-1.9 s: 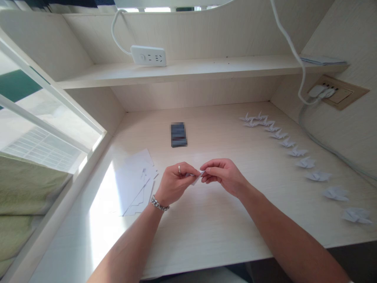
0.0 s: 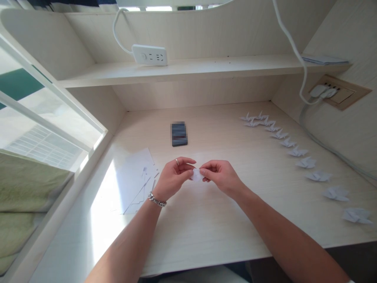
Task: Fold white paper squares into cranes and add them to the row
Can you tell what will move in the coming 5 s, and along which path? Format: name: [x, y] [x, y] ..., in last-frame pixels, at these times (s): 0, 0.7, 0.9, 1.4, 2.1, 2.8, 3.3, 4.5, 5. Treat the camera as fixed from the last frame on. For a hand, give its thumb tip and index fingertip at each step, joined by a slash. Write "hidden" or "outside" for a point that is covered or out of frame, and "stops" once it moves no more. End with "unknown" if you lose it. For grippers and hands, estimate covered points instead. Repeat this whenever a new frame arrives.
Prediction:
left hand: [195, 172]/[195, 164] [197, 169]/[193, 164] [201, 171]/[199, 171] [199, 169]/[196, 170] [200, 169]/[198, 170] [200, 168]/[197, 171] [201, 170]/[198, 172] [196, 167]/[195, 171] [199, 173]/[198, 178]
right hand: [199, 171]/[199, 172] [200, 170]/[200, 168] [199, 170]/[200, 166] [202, 167]/[203, 164] [203, 166]/[208, 164] [206, 163]/[209, 161] [203, 169]/[207, 164] [203, 169]/[202, 174] [202, 175]/[203, 179]

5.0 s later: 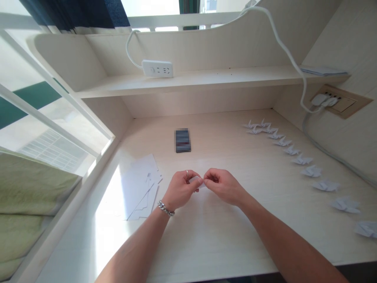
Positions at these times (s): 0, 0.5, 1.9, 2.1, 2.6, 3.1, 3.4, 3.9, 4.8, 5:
folded white paper square: [201, 184] [202, 183] [204, 185] [207, 184] [209, 184] [214, 173] [201, 177] [196, 176] [203, 176] [203, 178]
left hand: [203, 180]/[202, 185] [199, 176]/[196, 182] [204, 181]/[204, 186] [201, 183]/[203, 187] [201, 181]/[203, 184] [201, 176]/[201, 179] [199, 171]/[198, 175] [194, 170]/[193, 175] [203, 180]/[201, 179] [200, 181]/[198, 180]
right hand: [206, 181]/[207, 186] [211, 183]/[211, 187] [205, 178]/[205, 182] [208, 175]/[209, 179] [212, 176]/[213, 179] [219, 163]/[220, 167] [207, 174]/[206, 176] [214, 177]/[213, 181] [204, 164]/[205, 172] [205, 160]/[204, 166]

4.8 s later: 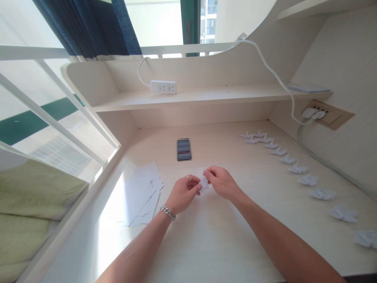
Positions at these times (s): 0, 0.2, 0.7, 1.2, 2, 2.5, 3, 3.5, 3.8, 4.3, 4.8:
folded white paper square: [204, 183] [204, 185] [198, 182] [197, 177] [200, 182] [199, 187] [198, 188] [200, 188] [199, 189] [200, 190] [201, 192]
left hand: [203, 186]/[202, 185] [201, 188]/[199, 187] [198, 187]/[196, 180] [196, 182]/[199, 176] [199, 182]/[199, 186] [198, 182]/[198, 177] [197, 183]/[197, 180] [197, 183]/[197, 181] [196, 182]/[196, 181] [196, 183]/[197, 180] [196, 186]/[197, 184]
right hand: [205, 171]/[206, 179] [206, 167]/[205, 174] [202, 179]/[201, 177] [199, 184]/[197, 175] [202, 174]/[204, 178] [202, 179]/[199, 182] [199, 181]/[199, 182] [200, 181]/[199, 184] [199, 182]/[198, 185] [199, 184]/[199, 186] [200, 187]/[199, 188]

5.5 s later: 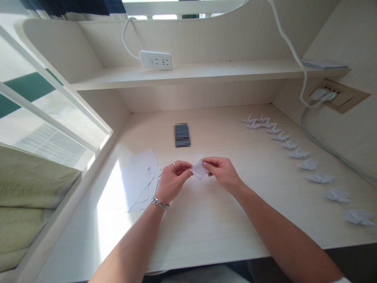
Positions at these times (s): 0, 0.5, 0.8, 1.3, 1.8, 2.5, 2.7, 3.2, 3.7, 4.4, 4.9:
folded white paper square: [199, 170] [196, 175] [195, 173] [192, 173] [191, 173] [193, 173] [193, 173] [192, 172] [194, 171] [195, 176] [196, 178]
left hand: [193, 170]/[192, 168] [197, 174]/[196, 169] [192, 170]/[190, 172] [191, 169]/[194, 164] [192, 165]/[192, 163] [192, 169]/[196, 163] [192, 172]/[196, 163] [189, 176]/[197, 164] [199, 174]/[197, 162] [198, 176]/[197, 181] [198, 179]/[197, 184]
right hand: [202, 164]/[199, 162] [199, 165]/[200, 167] [197, 172]/[193, 168] [196, 171]/[194, 168] [195, 166]/[191, 170] [194, 170]/[195, 166] [195, 170]/[194, 166] [195, 173]/[193, 166] [201, 169]/[196, 165] [197, 170]/[194, 168] [196, 170]/[195, 169]

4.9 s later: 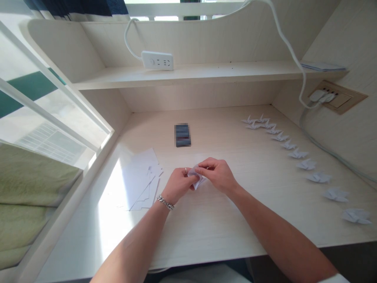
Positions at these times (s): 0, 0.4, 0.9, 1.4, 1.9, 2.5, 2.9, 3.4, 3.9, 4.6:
folded white paper square: [197, 177] [197, 178] [197, 178] [197, 178] [195, 172] [195, 172] [196, 168] [196, 171] stops
left hand: [199, 178]/[198, 183] [199, 181]/[198, 185] [200, 179]/[198, 183] [200, 181]/[197, 185] [197, 172]/[200, 166] [196, 174]/[196, 167] [203, 177]/[197, 159] [200, 174]/[199, 166] [199, 167]/[198, 169] [199, 173]/[195, 163]
right hand: [196, 169]/[196, 168] [198, 167]/[197, 167] [199, 168]/[198, 165] [198, 170]/[198, 169] [199, 169]/[197, 166] [199, 169]/[197, 165] [200, 166]/[200, 162] [200, 168]/[199, 164] [198, 168]/[197, 168] [202, 170]/[193, 166]

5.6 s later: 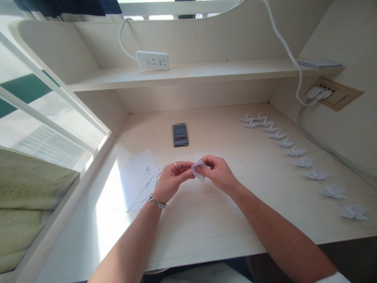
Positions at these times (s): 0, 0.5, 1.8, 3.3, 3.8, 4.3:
folded white paper square: [199, 170] [199, 170] [196, 173] [198, 183] stops
left hand: [193, 173]/[196, 166] [193, 169]/[195, 166] [195, 170]/[194, 170] [198, 178]/[198, 180] stops
right hand: [196, 168]/[197, 167] [195, 168]/[196, 169] [195, 167]/[193, 170] [195, 172]/[196, 166] [195, 169]/[196, 165] [200, 158]/[198, 159]

